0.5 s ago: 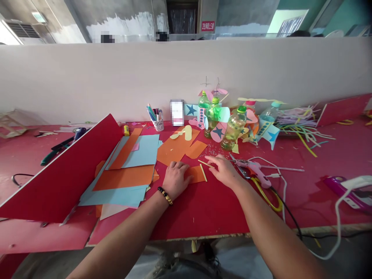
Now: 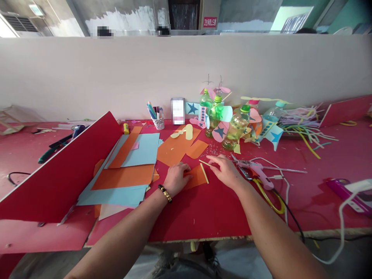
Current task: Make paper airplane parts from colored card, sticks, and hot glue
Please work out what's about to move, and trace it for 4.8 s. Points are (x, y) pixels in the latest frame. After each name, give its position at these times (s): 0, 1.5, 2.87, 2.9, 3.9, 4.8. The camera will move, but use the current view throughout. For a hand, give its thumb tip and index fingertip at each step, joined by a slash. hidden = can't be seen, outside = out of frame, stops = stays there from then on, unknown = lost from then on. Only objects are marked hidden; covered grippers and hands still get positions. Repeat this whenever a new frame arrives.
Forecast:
rounded orange card wing with attached stick: (196, 177) (188, 192) (191, 189) (191, 189) (181, 195) (205, 160)
left hand: (191, 175)/(190, 173) (196, 174)/(197, 175) (191, 167)/(192, 167) (190, 167)/(192, 166) (191, 171)/(193, 169) (182, 160)/(185, 156)
right hand: (213, 166)/(206, 156) (202, 175)/(200, 177) (203, 171)/(202, 171) (203, 171)/(202, 170) (195, 170)/(194, 172) (207, 146)/(207, 142)

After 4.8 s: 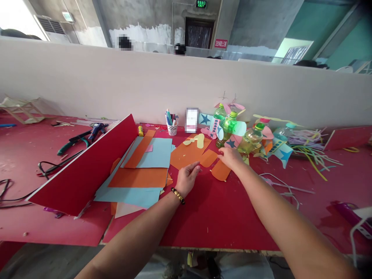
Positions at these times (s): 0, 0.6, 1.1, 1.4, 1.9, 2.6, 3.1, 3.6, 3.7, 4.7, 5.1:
rounded orange card wing: (208, 158) (206, 159) (213, 190) (209, 196) (209, 196) (212, 198) (215, 198) stops
short wooden stick: (214, 172) (214, 172) (214, 172) (214, 172) (222, 179) (220, 190) stops
left hand: (199, 167)/(200, 163) (199, 167)/(200, 164) (208, 182)/(206, 165) (205, 190)/(210, 175) (205, 190)/(208, 177) (213, 202)/(220, 197) (214, 201)/(223, 196) (214, 201)/(223, 194) (214, 201)/(223, 194) (216, 201)/(224, 194) (217, 201)/(223, 195)
right hand: (219, 157)/(219, 152) (209, 156)/(209, 152) (213, 183)/(216, 178) (228, 185)/(228, 184) (225, 178)/(225, 180) (225, 196)/(226, 199) (227, 200)/(226, 200) stops

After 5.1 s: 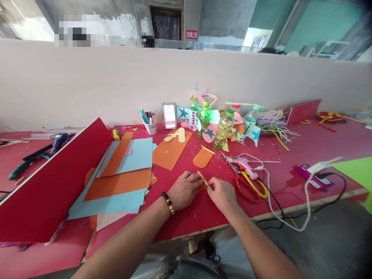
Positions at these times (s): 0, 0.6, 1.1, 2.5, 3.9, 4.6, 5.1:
pink hot glue gun: (244, 165) (244, 165) (243, 164) (241, 159) (217, 167) (216, 167) (219, 170)
right hand: (210, 186)/(210, 187) (220, 178)/(221, 179) (245, 171)/(246, 169) (233, 166)/(233, 174) (215, 173)/(211, 169) (214, 174)/(213, 170) (217, 177)/(216, 172)

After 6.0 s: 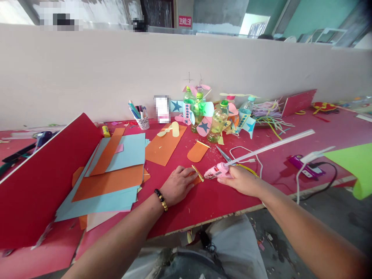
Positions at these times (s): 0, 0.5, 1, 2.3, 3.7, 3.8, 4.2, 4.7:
pink hot glue gun: (219, 171) (227, 170) (249, 151) stops
right hand: (219, 178)/(218, 176) (225, 177)/(224, 178) (248, 157)/(251, 159) (245, 152)/(247, 152) (207, 178)/(192, 158) stops

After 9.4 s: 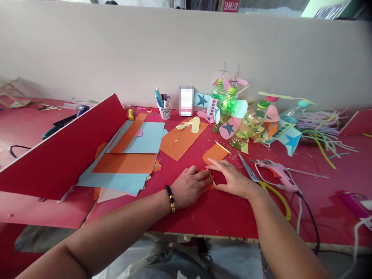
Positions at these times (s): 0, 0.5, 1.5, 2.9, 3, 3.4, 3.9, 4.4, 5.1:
rounded orange card wing: (207, 183) (207, 183) (206, 183) (206, 183) (207, 183) (200, 182) (199, 183) (196, 193) (185, 178)
short wooden stick: (212, 178) (211, 178) (211, 178) (211, 179) (211, 179) (211, 177) (210, 180) (205, 177) (193, 160)
left hand: (208, 189)/(214, 180) (208, 190)/(211, 178) (207, 190)/(212, 176) (209, 190)/(213, 181) (209, 190)/(213, 182) (201, 177)/(199, 170) (198, 182)/(195, 174) (197, 179)/(196, 169) (193, 161)/(191, 156)
right hand: (218, 185)/(208, 160) (219, 185)/(208, 160) (220, 185)/(207, 161) (219, 185)/(207, 161) (220, 185)/(207, 161) (217, 184)/(211, 160) (213, 179)/(214, 175) (212, 179)/(213, 183) (201, 163)/(199, 162)

